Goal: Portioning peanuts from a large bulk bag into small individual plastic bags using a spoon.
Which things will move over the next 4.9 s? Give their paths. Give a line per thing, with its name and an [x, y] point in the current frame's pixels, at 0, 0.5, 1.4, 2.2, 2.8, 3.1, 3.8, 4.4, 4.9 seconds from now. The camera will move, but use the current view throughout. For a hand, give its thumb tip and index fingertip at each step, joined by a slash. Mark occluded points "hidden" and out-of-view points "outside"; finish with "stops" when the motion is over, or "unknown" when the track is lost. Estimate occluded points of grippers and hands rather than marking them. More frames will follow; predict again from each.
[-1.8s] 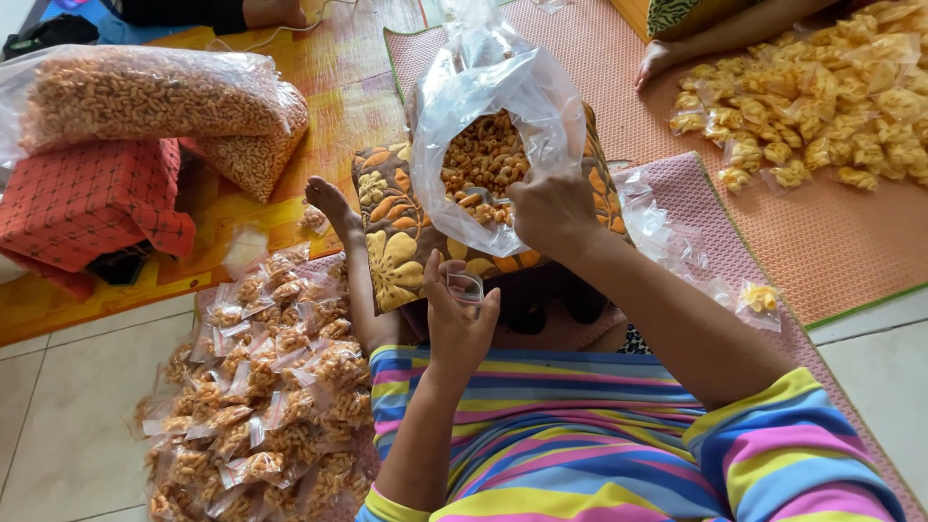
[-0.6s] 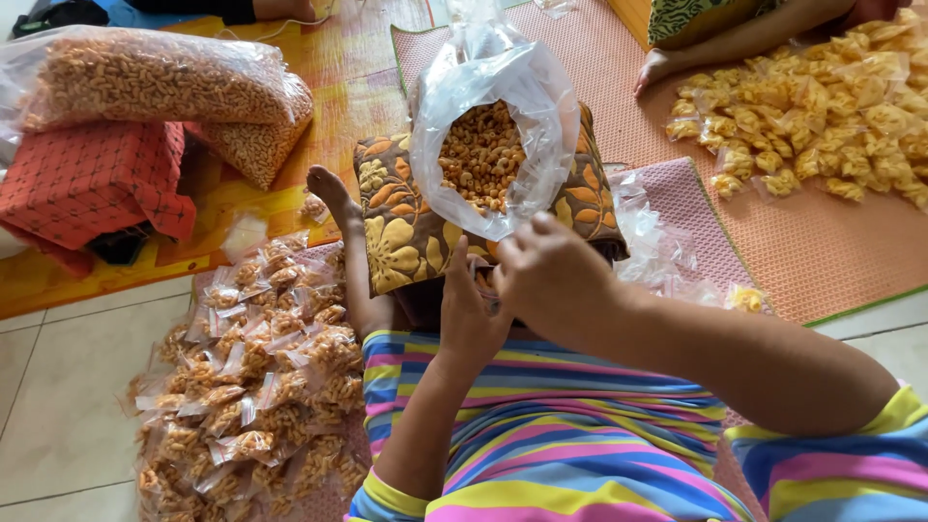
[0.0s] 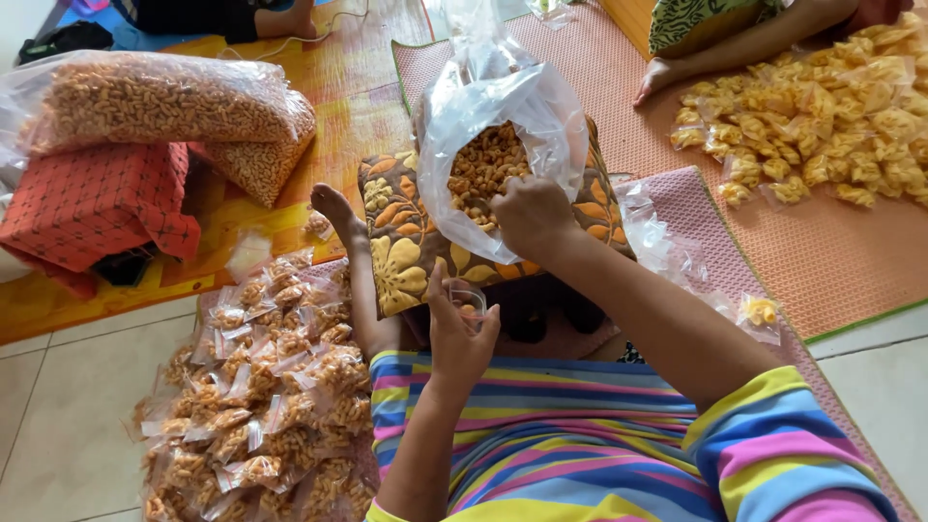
metal spoon: hidden [504, 209] [530, 217] [518, 242] [503, 273] [507, 281] [510, 286] [522, 284] [540, 256]
small clear zip bag of peanuts: [465, 306] [466, 295] [472, 288] [497, 305] [501, 295] [504, 302] [508, 311] [500, 302] [470, 302]
left hand: [496, 310]/[436, 265] [496, 301]/[435, 258] [502, 296]/[440, 246] [513, 320]/[472, 259] [512, 327]/[510, 296] [518, 330]/[518, 303] [519, 327]/[518, 291] [513, 323]/[512, 299] [473, 310]/[475, 295]
right hand: [507, 208]/[512, 208] [533, 212]/[530, 217] [556, 215]/[558, 213] [521, 255]/[539, 274] [559, 267]/[556, 264] [563, 276]/[555, 273] [576, 274]/[567, 270] [574, 260]/[579, 260] [576, 268]/[563, 250]

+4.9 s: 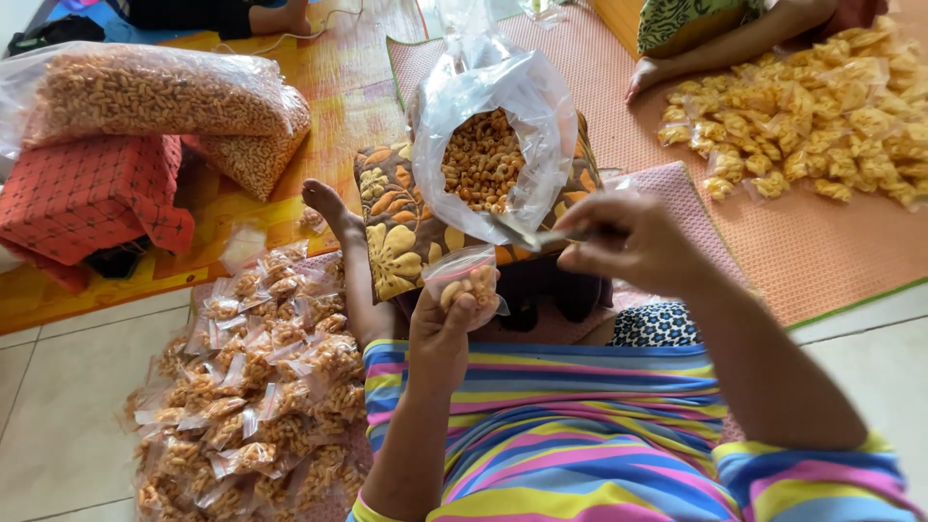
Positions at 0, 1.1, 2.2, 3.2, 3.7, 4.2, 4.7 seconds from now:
metal spoon: [534, 239] [529, 196] [501, 203] [512, 228] [522, 250] [518, 283] [529, 278]
small clear zip bag of peanuts: [465, 286] [445, 298] [465, 288] [487, 284] [496, 299] [496, 317] [503, 323]
left hand: [468, 294]/[471, 279] [462, 320]/[461, 282] [484, 299]/[456, 260] [518, 296]/[485, 254] [492, 312]/[501, 276] [518, 337]/[521, 296] [513, 342]/[528, 304]
right hand: [568, 251]/[556, 234] [558, 219]/[567, 199] [526, 204]/[525, 207] [530, 246]/[534, 249] [569, 243]/[565, 240] [554, 267]/[564, 267] [566, 256]/[579, 256]

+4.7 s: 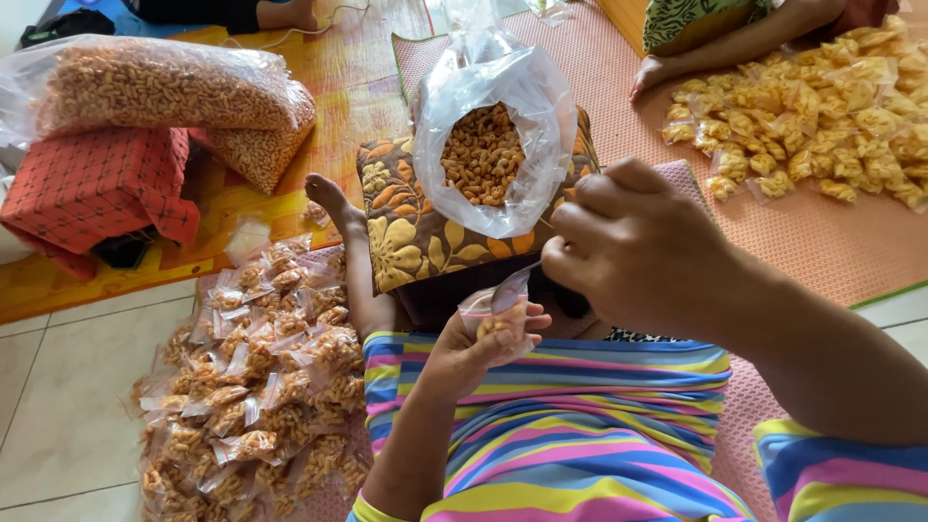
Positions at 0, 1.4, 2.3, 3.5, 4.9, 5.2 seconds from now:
metal spoon: [522, 274] [555, 283] [574, 321] [567, 341] [597, 336] [564, 344]
small clear zip bag of peanuts: [497, 319] [494, 319] [510, 339] [509, 328] [503, 330] [506, 338]
left hand: [507, 338]/[522, 301] [483, 310]/[484, 312] [500, 328]/[493, 319] [511, 322]/[508, 324] [491, 325]/[485, 328] [500, 332]/[487, 306]
right hand: [558, 252]/[571, 253] [521, 307]/[533, 308] [516, 321]/[528, 322] [508, 325]/[516, 323] [526, 316]/[526, 304] [516, 314]/[522, 315]

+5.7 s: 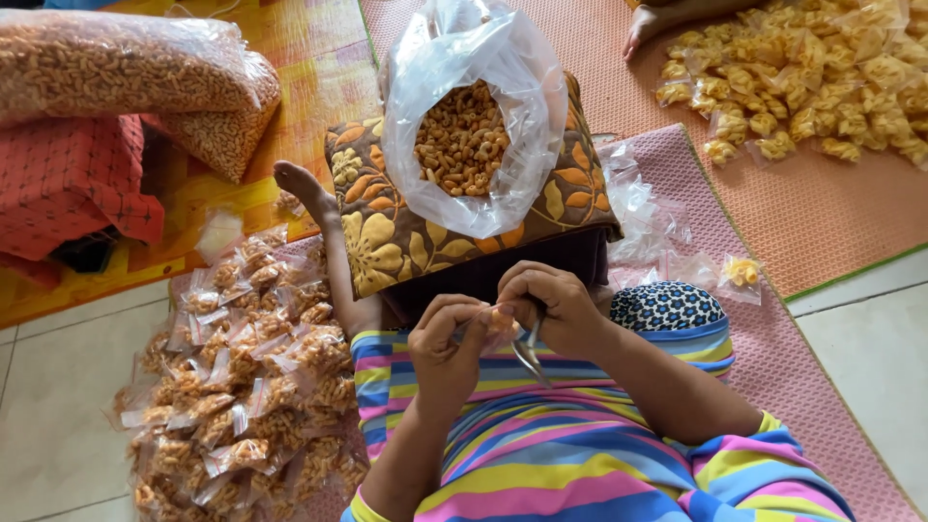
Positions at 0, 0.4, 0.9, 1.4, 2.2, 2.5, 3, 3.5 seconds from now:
metal spoon: [529, 348] [532, 336] [644, 166] [661, 182] [703, 222] [630, 246] [584, 262] [495, 325]
small clear zip bag of peanuts: [500, 325] [510, 315] [309, 329] hidden hidden hidden hidden hidden
small empty clear zip bag: hidden hidden hidden hidden [636, 253] [544, 284] [513, 293] [516, 303]
left hand: [487, 310]/[489, 321] [499, 306]/[501, 300] [280, 342]/[277, 328] [305, 343]/[270, 333] [544, 307]/[548, 282] [528, 296]/[494, 248] [488, 303]/[465, 271] [510, 316]/[509, 310]
right hand: [501, 305]/[501, 307] [510, 292]/[514, 295] [633, 185]/[626, 203] [598, 244]/[601, 249] [644, 263]/[649, 268] [599, 288]/[586, 301] [551, 293]/[543, 296] [505, 331]/[521, 340]

